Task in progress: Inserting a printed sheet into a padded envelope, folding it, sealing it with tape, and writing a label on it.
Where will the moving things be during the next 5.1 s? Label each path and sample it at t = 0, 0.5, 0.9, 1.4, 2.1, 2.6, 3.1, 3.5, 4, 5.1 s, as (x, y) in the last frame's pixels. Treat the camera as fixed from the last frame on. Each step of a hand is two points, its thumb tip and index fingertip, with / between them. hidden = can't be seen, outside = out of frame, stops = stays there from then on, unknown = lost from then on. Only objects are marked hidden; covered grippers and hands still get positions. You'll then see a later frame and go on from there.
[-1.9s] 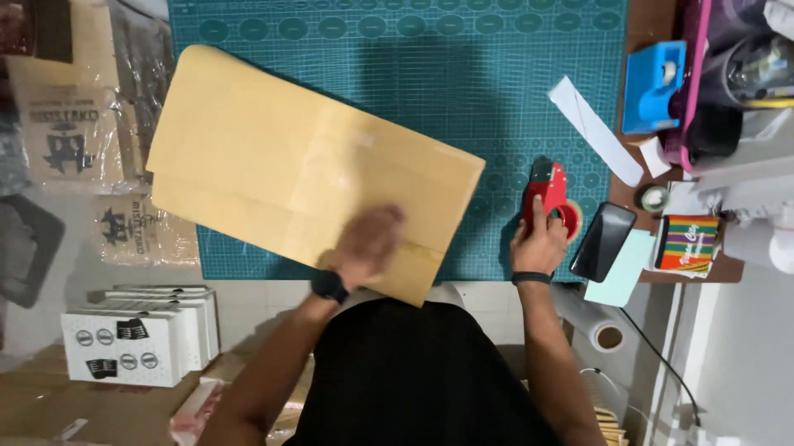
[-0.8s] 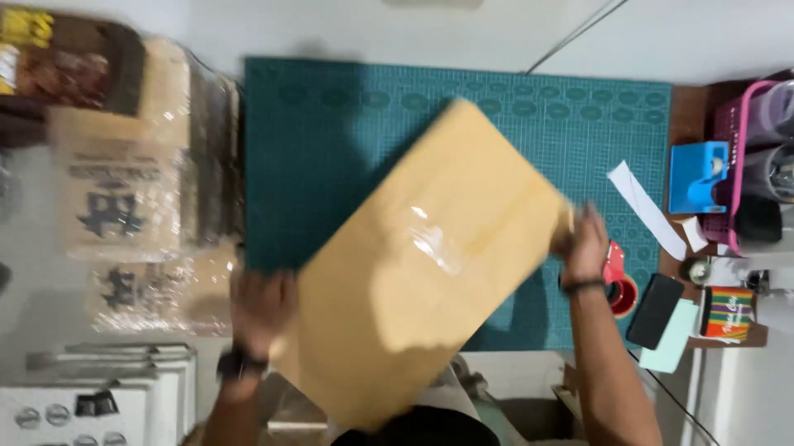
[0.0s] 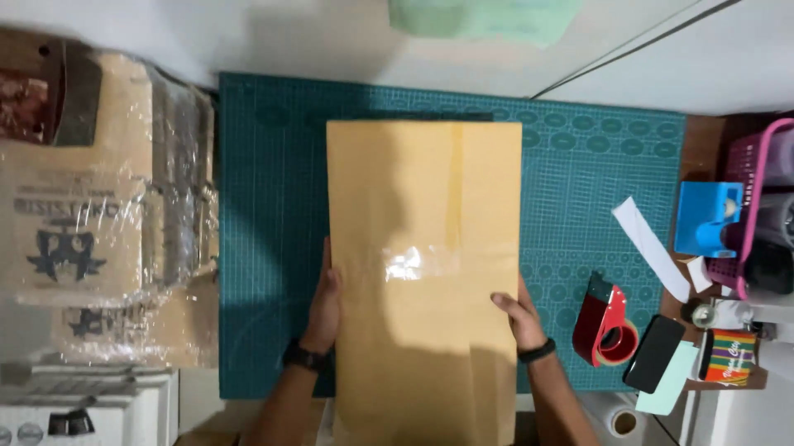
tan paper-wrapped parcel: (424, 282) (421, 232) (419, 231) (404, 197) (420, 217) (415, 210) (453, 233) (453, 235) (452, 246) (441, 247)
left hand: (335, 266)/(331, 233) (420, 292)/(437, 263) (441, 373)/(471, 328) (429, 354)/(475, 344) (446, 372)/(482, 359) (442, 354)/(471, 358) (440, 348)/(460, 341) (443, 342)/(462, 339) (458, 355)/(475, 347) (439, 361)/(452, 358)
right hand: (493, 295)/(510, 256) (517, 305)/(519, 282) (452, 392)/(456, 376) (422, 328)/(419, 332) (445, 356)/(438, 355) (430, 323)/(424, 326) (467, 359)/(509, 355) (414, 348)/(427, 332) (470, 340)/(481, 335) (426, 336)/(453, 323)

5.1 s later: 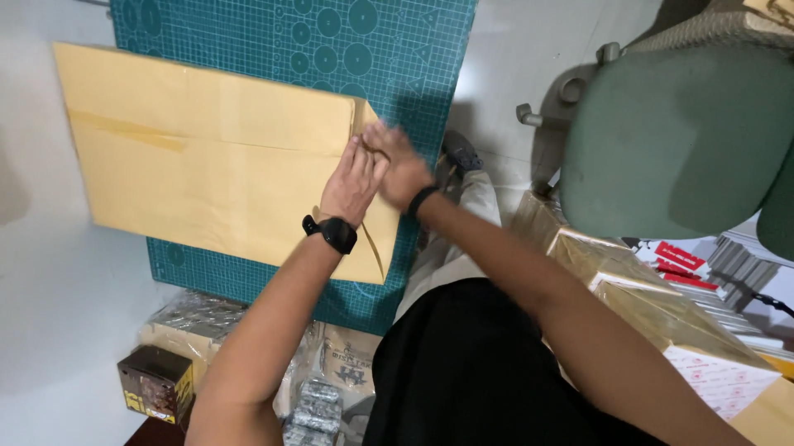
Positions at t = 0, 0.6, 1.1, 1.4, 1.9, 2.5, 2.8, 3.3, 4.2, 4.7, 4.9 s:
left hand: (372, 168)/(373, 152) (372, 174)/(368, 153) (375, 200)/(385, 160) (376, 203)/(385, 160) (374, 212)/(386, 171) (372, 216)/(385, 172) (370, 214)/(385, 171) (368, 204)/(380, 169) (367, 195)/(375, 172) (366, 211)/(399, 158) (373, 194)/(379, 172)
right hand: (368, 165)/(359, 133) (382, 163)/(375, 131) (363, 296)/(362, 255) (365, 240)/(366, 246) (357, 219)/(370, 225) (364, 245)/(353, 244) (392, 227)/(376, 226) (387, 221)/(386, 222) (369, 226)/(366, 228) (352, 231)/(359, 232) (347, 241)/(352, 248)

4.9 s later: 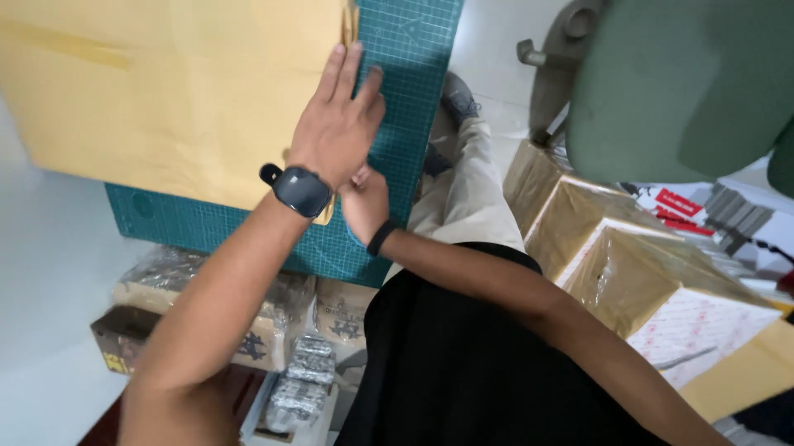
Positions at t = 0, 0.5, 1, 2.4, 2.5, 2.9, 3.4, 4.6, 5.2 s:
tan paper-wrapped parcel: (176, 89) (175, 84) (165, 85) (185, 100) (186, 101) (192, 101) (201, 104) (211, 108) (203, 108)
red packing tape dispenser: hidden hidden outside (425, 28) (412, 47) (403, 147) (378, 202) (353, 262) (354, 288)
left hand: (372, 125)/(378, 100) (342, 122)/(352, 100) (344, 124)/(348, 103) (350, 124)/(351, 101) (347, 122)/(351, 104) (336, 117)/(352, 94) (339, 114)/(353, 88) (345, 119)/(344, 115) (344, 122)/(344, 119)
right hand: (342, 185)/(348, 192) (372, 158)/(355, 141) outside (430, 14)/outside (427, 40)/(411, 1) (416, 151)/(415, 111) (387, 206)/(386, 171) (361, 273)/(355, 239) (362, 291)/(352, 260)

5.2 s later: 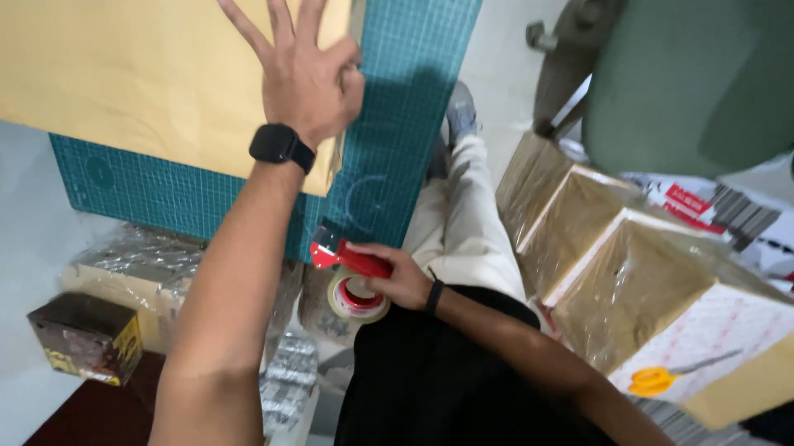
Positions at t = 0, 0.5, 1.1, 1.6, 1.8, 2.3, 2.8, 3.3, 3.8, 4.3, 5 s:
tan paper-wrapped parcel: (167, 43) (162, 41) outside outside outside outside (151, 47) (168, 106) (168, 106) (168, 106) (106, 76)
red packing tape dispenser: (351, 273) (327, 231) (448, 219) (580, 36) outside outside (416, 71) (350, 245) (373, 249) (328, 296) (559, 116)
left hand: (348, 62)/(348, 60) (343, 68)/(359, 49) (359, 67)/(383, 12) (457, 12)/(459, 20) outside outside unknown
right hand: (361, 276)/(349, 240) (320, 224)/(310, 200) (444, 233)/(440, 183) (535, 123)/(536, 67) (524, 9)/outside outside (416, 95)/(413, 52) (357, 238)/(348, 205) (375, 222)/(365, 207) (331, 281)/(318, 250) (592, 74)/(606, 25)

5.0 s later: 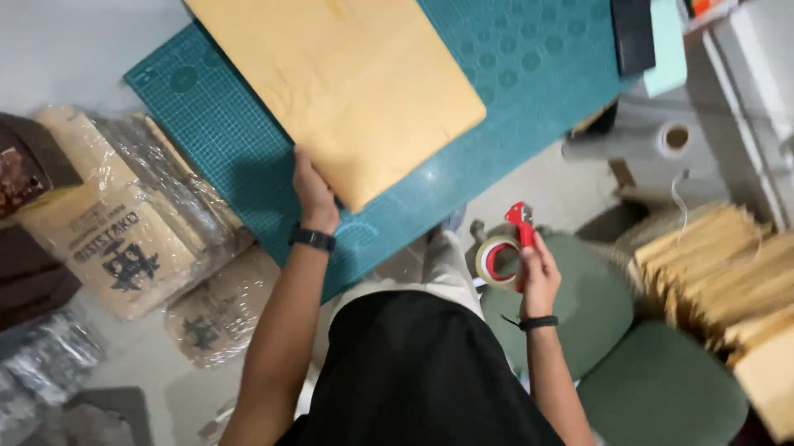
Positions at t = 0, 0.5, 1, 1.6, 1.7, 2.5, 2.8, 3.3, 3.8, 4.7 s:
tan paper-wrapped parcel: (333, 62) (356, 62) (339, 60) (332, 61) (334, 63) (378, 89) (393, 82) (399, 118) (385, 126) (382, 129)
red packing tape dispenser: (510, 249) (560, 71) (550, 80) (550, 80) (550, 80) (550, 80) (550, 80) (550, 80) (544, 61) (571, 89)
left hand: (299, 145)/(312, 140) (321, 169)/(324, 165) (325, 170)/(323, 172) (327, 168)/(332, 172) (325, 181)/(334, 185) (384, 196)/(381, 195) (237, 100)/(225, 107) (313, 223)/(308, 222) (403, 181)/(357, 180) (538, 129)/(512, 104)
right hand: (523, 246)/(536, 230) (526, 121)/(533, 91) (396, 191)/(387, 181) (456, 112)/(461, 104) (448, 118)/(460, 118) (508, 51)/(513, 21) (509, 121)/(507, 101) (491, 79)/(500, 72) (529, 95)/(556, 64) (604, 102)/(619, 92)

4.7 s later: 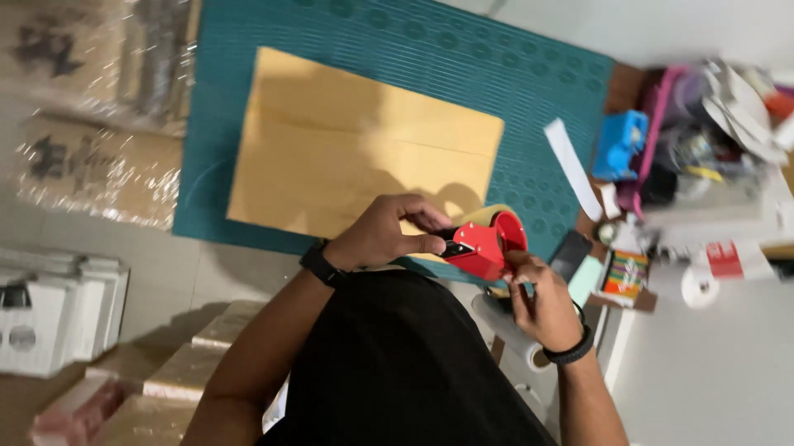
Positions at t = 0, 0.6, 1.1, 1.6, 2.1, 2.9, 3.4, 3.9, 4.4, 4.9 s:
tan paper-wrapped parcel: (366, 155) (366, 155) (366, 155) (361, 158) (358, 148) (358, 148) (364, 156) (325, 158) (344, 172) (373, 165)
red packing tape dispenser: (484, 244) (327, 136) (375, 127) (407, 135) (542, 160) (550, 161) (543, 173) stops
left hand: (446, 250)/(448, 219) (197, 112)/(199, 112) (262, 118)/(260, 118) (254, 99)/(262, 114) (447, 179)/(456, 149) (490, 194)/(484, 193) (231, 168)/(222, 153) (211, 174)/(219, 207) (250, 226)/(233, 220) (458, 256)/(450, 225)
right hand: (502, 276)/(513, 278) (364, 166)/(336, 129) (405, 155)/(378, 123) (426, 157)/(403, 127) (556, 178)/(539, 159) (540, 187)/(542, 154) (518, 215)/(508, 198) (635, 215)/(645, 202) (684, 164)/(685, 165) (500, 245)/(493, 233)

